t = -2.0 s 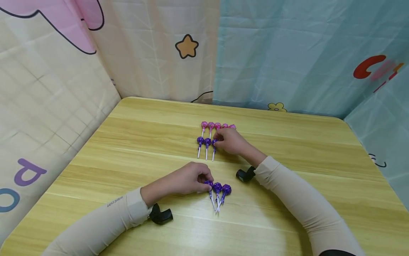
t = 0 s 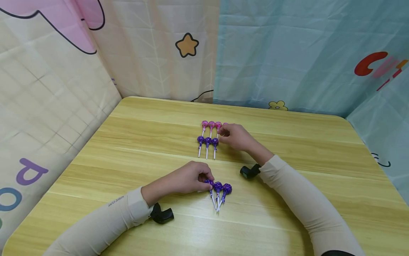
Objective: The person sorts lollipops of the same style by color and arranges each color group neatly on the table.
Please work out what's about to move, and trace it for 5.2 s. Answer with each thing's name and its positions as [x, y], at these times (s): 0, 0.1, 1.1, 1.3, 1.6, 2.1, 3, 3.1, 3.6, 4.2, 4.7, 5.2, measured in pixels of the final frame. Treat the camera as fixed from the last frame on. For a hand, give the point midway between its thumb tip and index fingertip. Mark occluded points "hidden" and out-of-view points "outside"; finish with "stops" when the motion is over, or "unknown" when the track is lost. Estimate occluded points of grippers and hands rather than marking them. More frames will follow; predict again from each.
purple lollipop: [212, 192] [212, 192] [213, 190] [213, 190] [213, 191] [213, 191] [212, 190] [212, 189] [211, 174] [218, 161] [223, 144] [225, 142]
right hand: [217, 137] [218, 137] [230, 163] [231, 171] [229, 182] [227, 188] stops

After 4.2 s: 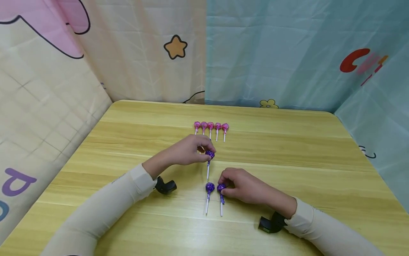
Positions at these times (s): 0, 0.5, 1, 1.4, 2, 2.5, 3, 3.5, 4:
purple lollipop: [209, 163] [214, 146] stops
left hand: [211, 157] [215, 141] [217, 138] [217, 139] [216, 139] [216, 140] [216, 140] [218, 141] [215, 150]

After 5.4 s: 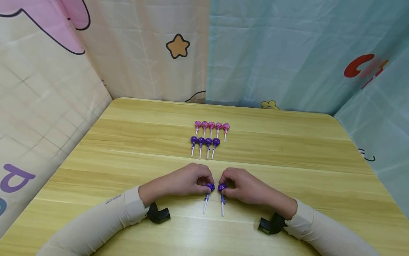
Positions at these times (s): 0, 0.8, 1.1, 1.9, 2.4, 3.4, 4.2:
purple lollipop: [222, 197] [222, 166] [224, 152] [223, 148] stops
purple lollipop: [208, 196] [208, 195] [208, 195] [208, 195] [208, 195] [208, 195] [214, 180]
right hand: [220, 191] [221, 160] [223, 147] [223, 143] [221, 142] [233, 141] [236, 144]

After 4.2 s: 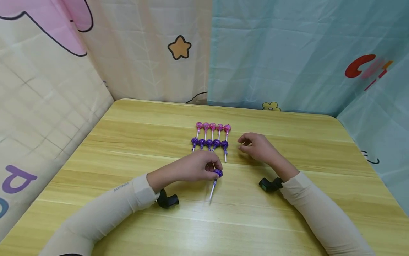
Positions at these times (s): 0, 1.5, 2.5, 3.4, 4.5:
purple lollipop: [215, 182] [232, 148] stops
left hand: [218, 176] [234, 143] [234, 143] [234, 143] [219, 144]
right hand: [238, 146] [253, 152] stops

